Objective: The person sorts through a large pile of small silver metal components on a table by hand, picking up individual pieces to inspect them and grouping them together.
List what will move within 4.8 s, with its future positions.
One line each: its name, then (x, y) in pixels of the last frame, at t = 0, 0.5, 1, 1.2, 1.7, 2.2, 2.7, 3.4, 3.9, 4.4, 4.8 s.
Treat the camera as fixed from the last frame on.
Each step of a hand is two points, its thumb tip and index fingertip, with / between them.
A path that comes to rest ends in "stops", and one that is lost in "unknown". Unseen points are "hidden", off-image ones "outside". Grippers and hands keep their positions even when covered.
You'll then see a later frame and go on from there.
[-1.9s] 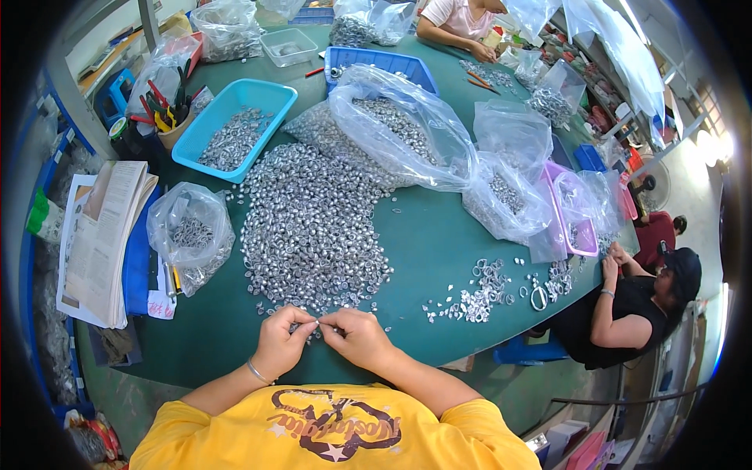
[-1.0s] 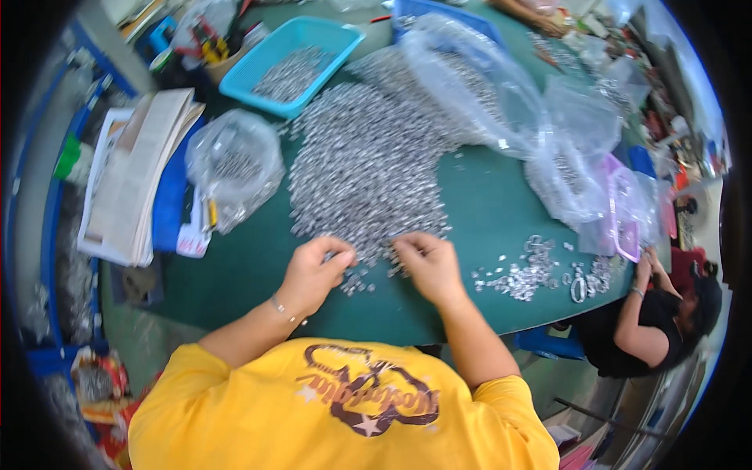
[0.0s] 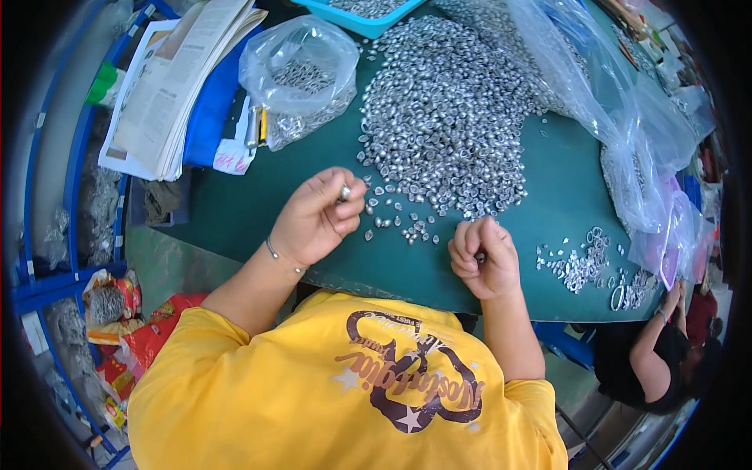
left hand: (338, 173)/(350, 184) (372, 389)/(389, 373) outside outside outside outside outside outside outside outside outside
right hand: (485, 218)/(470, 247) (397, 230)/(397, 223) (412, 239)/(414, 235) (415, 239)/(416, 234) (450, 227)/(448, 219) (442, 230)/(438, 218) (416, 240)/(412, 231) (437, 229)/(436, 220) (431, 230)/(429, 219) (451, 224)/(450, 214) (501, 207)/(504, 203)

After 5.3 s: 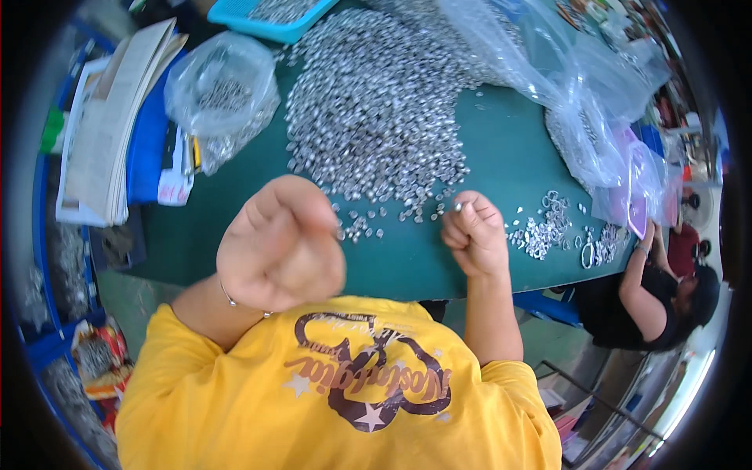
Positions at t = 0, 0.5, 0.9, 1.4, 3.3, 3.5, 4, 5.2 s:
handful of small silver metal pieces: hidden (488, 234) hidden hidden hidden hidden (387, 219) (376, 194)
handful of small silver metal pieces: hidden hidden hidden hidden hidden (288, 215) (301, 229) (283, 213)
silver teardrop metal piece: hidden hidden hidden hidden (319, 212) (315, 207) (333, 224) (318, 210)
silver teardrop metal piece: hidden hidden hidden hidden hidden hidden (355, 220) (352, 200)
left hand: (269, 205)/(324, 203) (276, 183)/(302, 177) (282, 188)/(309, 183) (297, 192)/(324, 190) (313, 218)/(310, 209) (316, 215)/(314, 206) (329, 230)/(327, 220) (306, 214)/(309, 212)
right hand: (465, 203)/(457, 202) (496, 204)/(490, 223) (455, 194)/(456, 190) (466, 200)/(465, 212) (380, 201)/(378, 197) (376, 200)/(376, 197) (360, 222)/(352, 215) (358, 205)/(350, 196)

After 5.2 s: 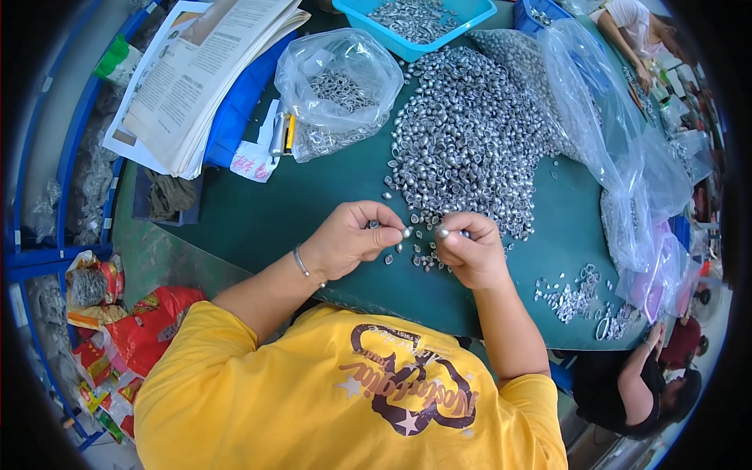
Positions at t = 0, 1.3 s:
handful of small silver metal pieces: (465, 234) (454, 261)
silver teardrop metal piece: (407, 233) (393, 222)
left hand: (394, 233)/(398, 231) (381, 218)/(395, 210)
right hand: (446, 238)/(442, 229) (442, 248)/(428, 238)

